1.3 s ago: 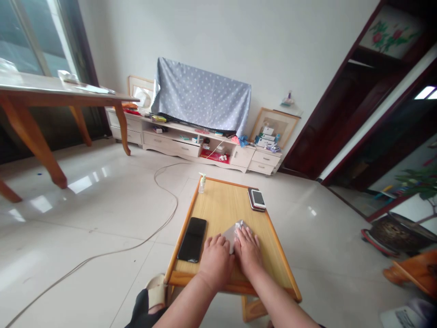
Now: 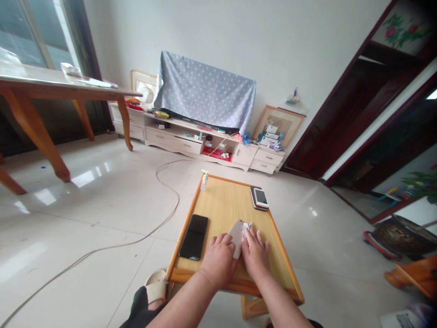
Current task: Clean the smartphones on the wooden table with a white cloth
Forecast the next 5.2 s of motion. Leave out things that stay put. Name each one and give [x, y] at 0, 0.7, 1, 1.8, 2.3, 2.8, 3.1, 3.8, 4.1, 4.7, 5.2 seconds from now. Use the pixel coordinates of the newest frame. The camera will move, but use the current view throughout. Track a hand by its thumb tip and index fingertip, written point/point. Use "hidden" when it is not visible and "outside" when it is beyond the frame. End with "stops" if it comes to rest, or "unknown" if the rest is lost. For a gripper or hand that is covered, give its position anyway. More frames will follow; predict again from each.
small white cloth: [247, 226] [241, 225] [238, 231] [236, 222] [232, 217] [238, 239] [240, 242] [240, 245] [243, 235] [243, 216] [249, 234]
left hand: [235, 260]/[235, 253] [236, 251]/[237, 248] stops
right hand: [245, 240]/[244, 228] [240, 234]/[238, 228] [237, 240]/[234, 233] [237, 228]/[233, 224] [232, 221]/[229, 217] [238, 253]/[235, 242] [241, 256]/[236, 244] [240, 261]/[236, 247] [242, 245]/[238, 237] [244, 224]/[242, 216] [248, 245]/[246, 236]

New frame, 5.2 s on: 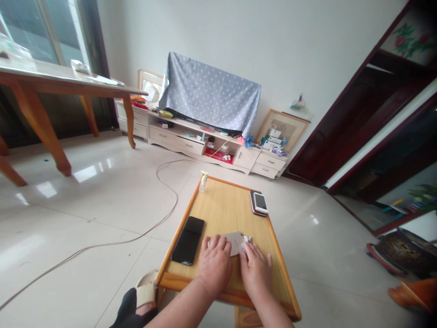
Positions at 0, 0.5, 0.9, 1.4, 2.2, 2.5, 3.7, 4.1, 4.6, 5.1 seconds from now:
rose gold smartphone with white front: [231, 244] [226, 241] [224, 240] [226, 239] [224, 236] [224, 238] [229, 241] [227, 232] [233, 242] [240, 248]
small white cloth: [246, 241] [240, 229] [240, 239] [235, 251] [232, 221] [233, 225] [236, 250] [231, 236] [252, 246] [255, 257]
left hand: [229, 258]/[232, 248] [229, 255]/[235, 247] [227, 253]/[231, 250] [230, 255]/[232, 243] [236, 261]/[236, 236] [233, 262]/[235, 239] [229, 254]/[229, 252] [226, 245]/[227, 237] [228, 236]/[231, 234] [242, 263]/[234, 238]
right hand: [244, 253]/[242, 243] [240, 239]/[238, 230] [240, 251]/[237, 243] [233, 269]/[230, 253] [230, 228]/[229, 221] [233, 235]/[230, 226] [238, 252]/[234, 245] [233, 242]/[230, 237] [255, 241]/[252, 239] [254, 245]/[255, 246]

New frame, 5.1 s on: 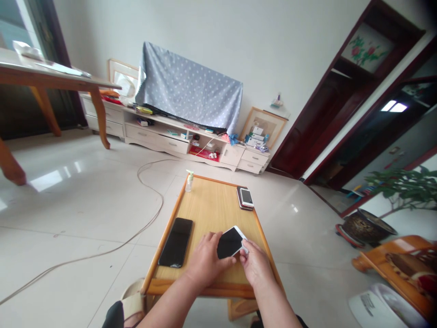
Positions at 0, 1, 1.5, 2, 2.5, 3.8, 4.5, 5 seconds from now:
rose gold smartphone with white front: [229, 243] [223, 242] [220, 245] [219, 244] [220, 243] [223, 240] stops
small white cloth: [244, 250] [234, 239] [233, 237] [227, 241] [222, 241] [222, 240] [220, 228] [230, 230]
left hand: [231, 258]/[223, 235] [223, 257]/[219, 235] [209, 248]/[209, 231] [216, 263]/[210, 242] [213, 260]/[212, 239] [212, 256]/[211, 234] stops
right hand: [243, 239]/[244, 239] [236, 240]/[235, 236] [236, 235]/[234, 233] [228, 244]/[225, 238] [222, 248]/[221, 239] [220, 250]/[219, 239] [222, 233]/[218, 227] [231, 235]/[229, 227]

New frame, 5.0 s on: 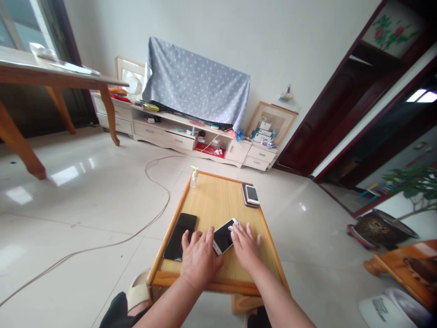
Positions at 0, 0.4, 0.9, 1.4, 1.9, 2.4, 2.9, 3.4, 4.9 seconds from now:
small white cloth: [234, 227] [223, 229] [217, 244] [237, 240] [235, 239] [239, 233] [238, 231] [237, 225] hidden
right hand: [234, 233]/[233, 224] [221, 237]/[217, 229] [222, 257]/[216, 244] [242, 243]/[241, 236] [240, 239]/[237, 243] [243, 234]/[240, 238] [244, 230]/[242, 233] [242, 225]/[241, 228] unknown

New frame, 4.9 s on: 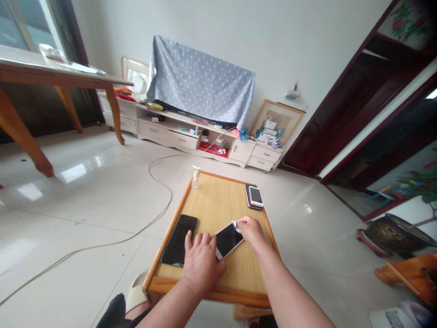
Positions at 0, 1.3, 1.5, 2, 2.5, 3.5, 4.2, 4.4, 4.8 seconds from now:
small white cloth: hidden [237, 226] [236, 224] [227, 225] [223, 229] [215, 237] [218, 247] [216, 243] [218, 247]
left hand: [220, 258]/[218, 239] [220, 258]/[219, 239] [220, 259]/[218, 240] [220, 259]/[218, 240] [219, 258]/[218, 240] [218, 253]/[208, 222] [217, 253]/[209, 222] stops

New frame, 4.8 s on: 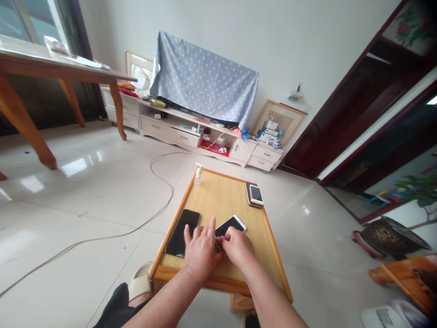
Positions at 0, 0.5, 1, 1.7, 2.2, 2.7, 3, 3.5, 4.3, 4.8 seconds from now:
rose gold smartphone with white front: [229, 231] [229, 232] [230, 233] [233, 232] [240, 234] [242, 234] [243, 234] [245, 233] stops
small white cloth: [220, 240] [235, 240] [236, 241] [236, 232] [244, 229] [246, 226] [241, 228] [245, 228] [252, 227] [250, 231]
left hand: [219, 247]/[214, 219] [223, 249]/[219, 227] [223, 249]/[220, 233] [228, 249]/[224, 232] [237, 251]/[230, 233] [238, 252]/[232, 233] [239, 251]/[232, 232] [241, 251]/[234, 232] [241, 250]/[234, 232] [238, 248]/[233, 231]
right hand: [220, 239]/[229, 244] [235, 237]/[241, 245] [237, 235]/[243, 244] [240, 230]/[244, 237] [248, 228]/[249, 231] [249, 225]/[250, 227] [245, 227]/[246, 228] [248, 229]/[249, 229] [257, 232]/[249, 235] [250, 245]/[242, 229]

